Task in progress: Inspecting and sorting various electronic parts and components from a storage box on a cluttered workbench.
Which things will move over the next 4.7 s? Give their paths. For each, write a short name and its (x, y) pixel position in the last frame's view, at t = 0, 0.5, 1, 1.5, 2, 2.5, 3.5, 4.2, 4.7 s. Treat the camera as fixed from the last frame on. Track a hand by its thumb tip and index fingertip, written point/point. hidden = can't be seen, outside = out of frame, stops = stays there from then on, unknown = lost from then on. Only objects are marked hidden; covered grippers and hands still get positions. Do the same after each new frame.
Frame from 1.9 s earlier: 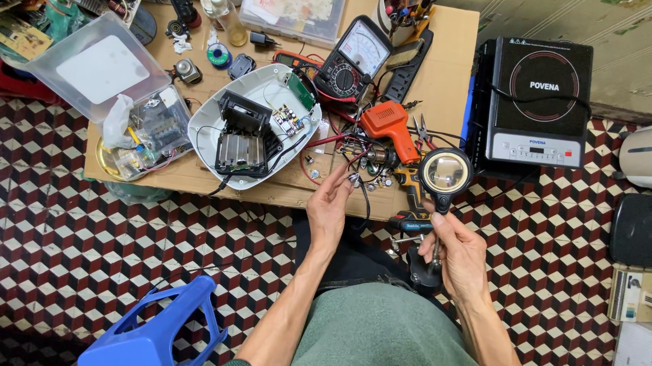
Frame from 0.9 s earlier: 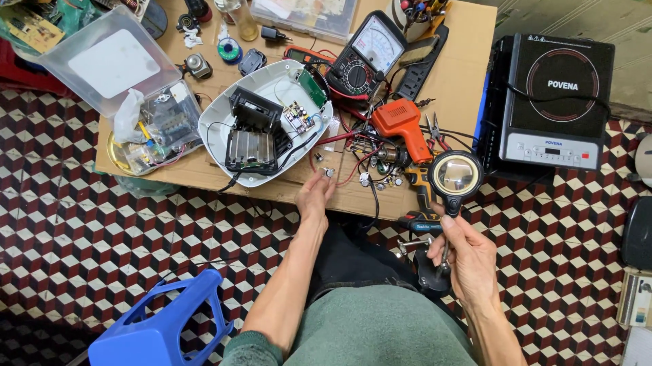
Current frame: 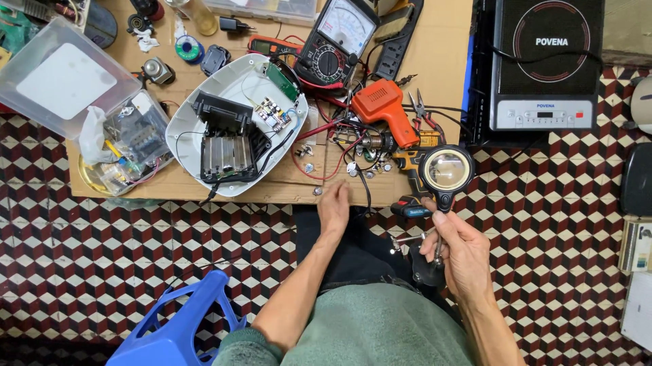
magnifying glass on helping-hands stand: (443, 198) (457, 208) (391, 199) (390, 204) (394, 202) (393, 200) (387, 205) stops
left hand: (346, 184)/(350, 195) (356, 172)/(349, 164) (384, 178)/(375, 152) (389, 180)/(369, 142) (391, 179)/(371, 141) (383, 177)/(373, 141) (361, 158)/(367, 151) stops
right hand: (439, 216)/(424, 205) (451, 223)/(435, 213) (395, 222)/(379, 210) (394, 228)/(377, 215) (397, 226)/(381, 214) (395, 224)/(382, 224) (387, 228)/(371, 214) stops

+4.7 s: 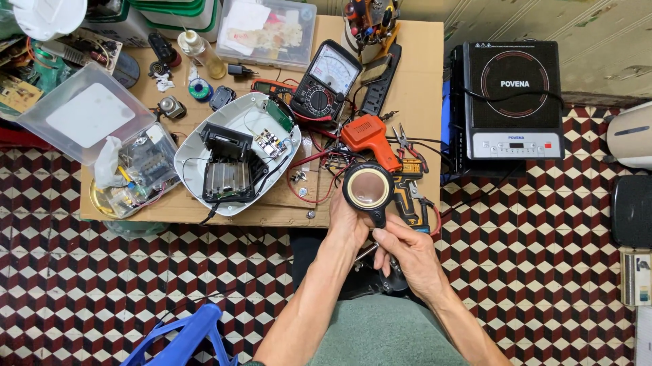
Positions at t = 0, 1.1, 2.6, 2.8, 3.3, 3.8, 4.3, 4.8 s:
magnifying glass on helping-hands stand: (377, 216) (421, 199) (400, 194) (389, 198) (383, 192) (380, 187) stops
small silver potentiometer: hidden (337, 191) (357, 162) (346, 161) (343, 153) (330, 136) (328, 136) (320, 137)
left hand: (355, 176)/(361, 172) (290, 185)/(295, 183) (357, 173)/(347, 138) (345, 169)/(337, 132) (345, 165)/(345, 142) (322, 139)/(340, 133) (316, 135)/(334, 135) (311, 134)/(330, 133)
right hand: (378, 234)/(365, 220) (419, 214)/(404, 206) (393, 212)/(382, 193) (382, 214)/(372, 197) (374, 207)/(364, 191) (371, 203)/(362, 187) (375, 205)/(363, 193) (370, 201)/(358, 188)

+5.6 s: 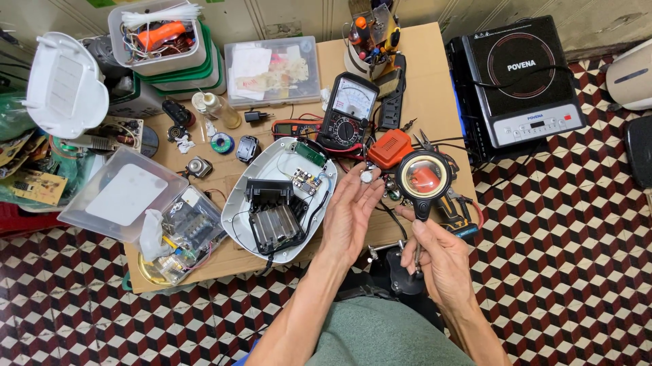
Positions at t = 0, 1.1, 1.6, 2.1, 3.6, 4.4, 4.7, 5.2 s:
magnifying glass on helping-hands stand: (422, 206) (385, 219) (386, 217) (387, 218) (390, 218) (458, 210) (461, 214) (465, 199)
small silver potentiometer: (367, 176) hidden hidden hidden hidden (326, 227) (342, 223) hidden
left hand: (354, 178)/(364, 165) (362, 182)/(370, 172) (368, 180)/(374, 173) (369, 179)/(374, 171) (372, 182)/(377, 171) (320, 231)/(323, 223) (336, 228)/(340, 219) (333, 220)/(330, 217)
right hand: (418, 223)/(400, 212) (388, 238)/(374, 226) (389, 237)/(375, 225) (390, 236)/(375, 225) (392, 238)/(377, 223) (454, 224)/(440, 217) (460, 228)/(444, 224) (467, 213)/(453, 212)

